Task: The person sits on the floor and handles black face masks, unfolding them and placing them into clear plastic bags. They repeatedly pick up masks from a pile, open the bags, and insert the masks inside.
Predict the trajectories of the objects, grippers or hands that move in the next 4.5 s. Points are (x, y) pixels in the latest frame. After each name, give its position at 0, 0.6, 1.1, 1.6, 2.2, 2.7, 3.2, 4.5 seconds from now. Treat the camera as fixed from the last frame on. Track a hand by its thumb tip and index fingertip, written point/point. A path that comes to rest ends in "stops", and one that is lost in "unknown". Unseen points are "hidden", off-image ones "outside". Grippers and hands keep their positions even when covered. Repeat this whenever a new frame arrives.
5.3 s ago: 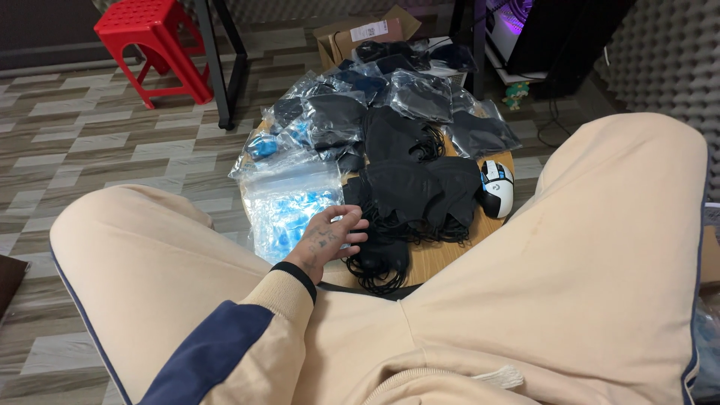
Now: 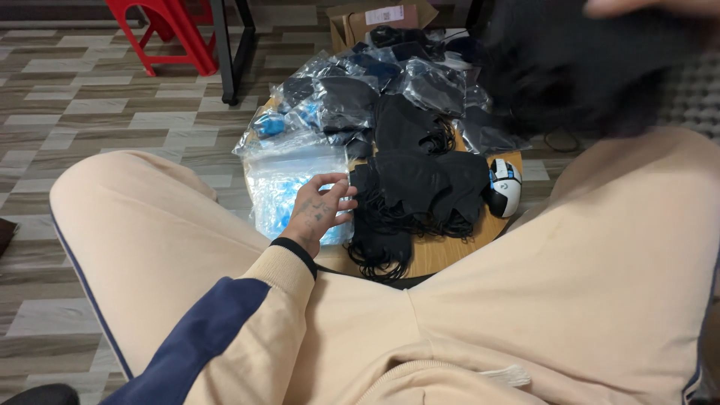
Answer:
stack of black face masks: hidden (382, 170) (410, 168) stops
black face mask: hidden hidden hidden (433, 168) (457, 174) (389, 208) (369, 208) (371, 205)
left hand: (346, 181)/(348, 179) (343, 191)/(345, 190) (348, 189)/(349, 187) (352, 198)/(353, 193) (359, 167)/(360, 172) (380, 186)/(380, 200) (354, 183)/(351, 190) (356, 180)/(358, 189)

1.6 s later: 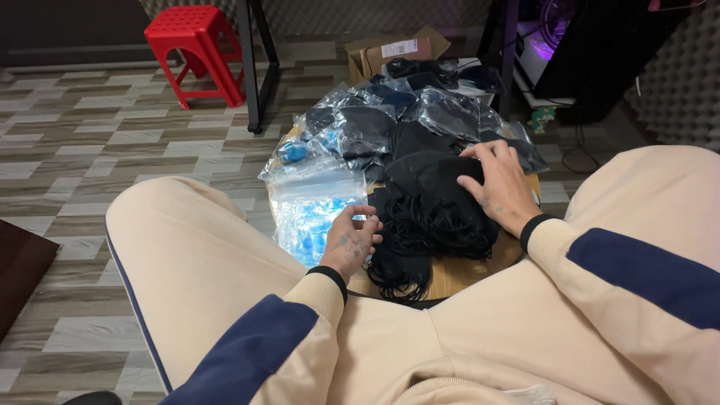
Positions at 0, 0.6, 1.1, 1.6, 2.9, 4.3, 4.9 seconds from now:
black face mask: (452, 189) (477, 194) (411, 228) (391, 228) (393, 225) hidden hidden
black face mask: hidden hidden hidden (458, 191) (458, 182) (410, 219) (409, 219)
left hand: (375, 218)/(375, 214) (383, 189)/(383, 194) (403, 206)/(402, 220) (377, 204)/(373, 211) (379, 201)/(380, 210) (395, 188)/(401, 210) (376, 184)/(395, 179)
right hand: (461, 181)/(464, 157) (484, 170)/(481, 157) (427, 199)/(419, 187) (477, 191)/(493, 165) (481, 169)/(486, 156) (436, 204)/(434, 196) (435, 206)/(423, 202)

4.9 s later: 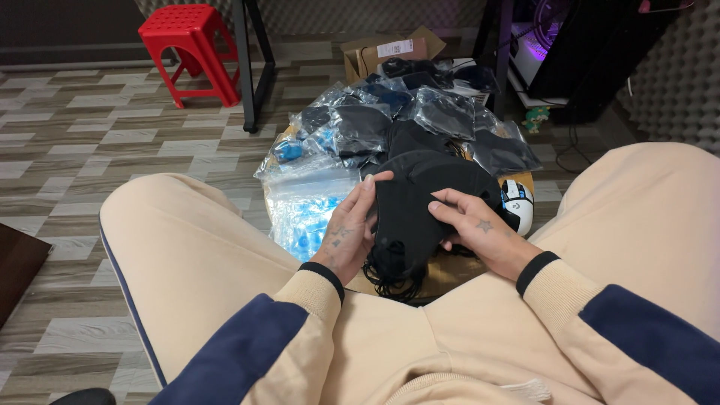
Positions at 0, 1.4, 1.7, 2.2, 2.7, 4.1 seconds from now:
black face mask: (405, 218) (387, 225) (389, 226) (391, 225) (388, 222) hidden
black face mask: hidden (449, 187) (449, 187) (452, 180) (459, 174) (403, 220)
left hand: (372, 184)/(390, 179) (369, 208)/(370, 219) (371, 211)/(371, 222) (375, 208)/(371, 220) (373, 205)/(372, 217) (388, 178)/(396, 194)
right hand: (430, 205)/(419, 201) (473, 182)/(477, 162) (464, 198)/(479, 166) (478, 175)/(490, 156) (496, 146)/(496, 143) (422, 200)/(417, 202)

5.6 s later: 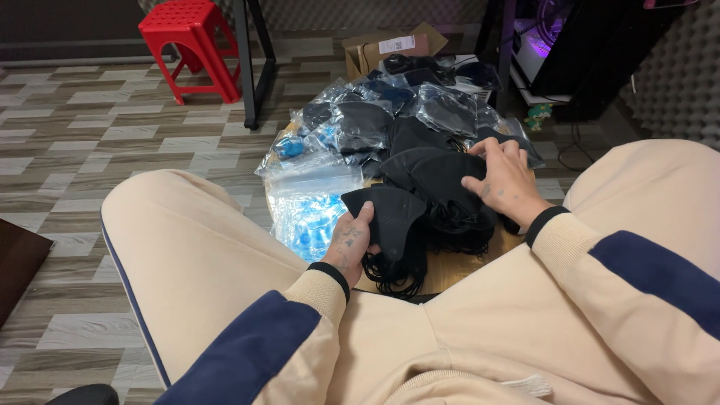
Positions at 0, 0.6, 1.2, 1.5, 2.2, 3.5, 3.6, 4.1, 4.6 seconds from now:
black face mask: (450, 182) (453, 184) (440, 186) (397, 209) (401, 214) stops
left hand: (369, 202)/(375, 217) (372, 200)/(376, 215) (367, 195)/(371, 207) (378, 188)/(383, 200) (378, 174)/(388, 192) (376, 197)/(383, 211) (377, 196)/(382, 211) (376, 196)/(377, 210) (376, 197)/(375, 208)
right hand: (464, 184)/(476, 155) (473, 174)/(487, 160) (469, 168)/(465, 162) (427, 192)/(432, 187) (424, 193)/(420, 198) (435, 192)/(431, 194) (439, 188)/(435, 190) (467, 179)/(477, 161) (461, 180)/(479, 153)

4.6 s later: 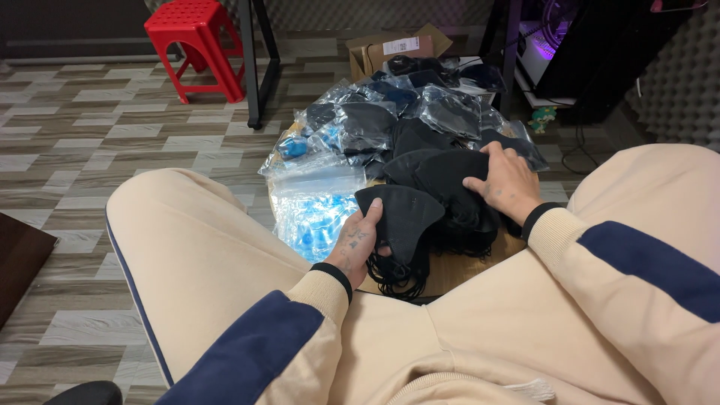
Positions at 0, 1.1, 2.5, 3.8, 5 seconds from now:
black face mask: (403, 217) (384, 210) hidden hidden hidden
black face mask: (453, 178) (446, 185) (410, 212) (405, 213) hidden
black face mask: hidden hidden hidden (454, 178) (404, 210)
left hand: (381, 197)/(379, 209) (367, 193)/(374, 204) (373, 174)/(399, 167) (385, 196)/(394, 211) (391, 188)/(395, 200)
right hand: (467, 182)/(485, 154) (473, 165)/(473, 160) (434, 194)/(423, 205) (467, 186)/(490, 157) (434, 193)/(437, 187)

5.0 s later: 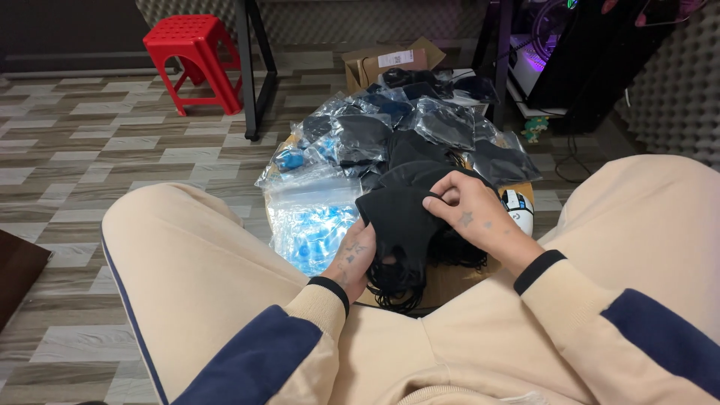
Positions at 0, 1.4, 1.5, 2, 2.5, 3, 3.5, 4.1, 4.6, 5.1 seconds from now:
black face mask: (399, 220) (405, 217) (405, 219) (394, 221) (394, 219) (394, 220) (381, 219) hidden hidden hidden
black face mask: hidden hidden hidden (444, 191) (448, 188) (456, 184) (423, 203) (400, 220) stops
left hand: (386, 199)/(390, 211) (379, 186)/(396, 194) (391, 196)/(401, 209) (373, 205)/(377, 218) (373, 205)/(378, 219) (374, 205)/(375, 218) (368, 204)/(372, 215) (383, 194)/(392, 205) (378, 190)/(387, 207) (362, 180)/(389, 174)
right hand: (428, 204)/(431, 197) (419, 197)/(416, 205) (419, 197)/(418, 203) (459, 194)/(467, 176) (464, 192)/(481, 169) (488, 162)/(484, 156) (448, 185)/(439, 185) (425, 205)/(431, 198) (422, 202)/(425, 204) (421, 199)/(416, 216)

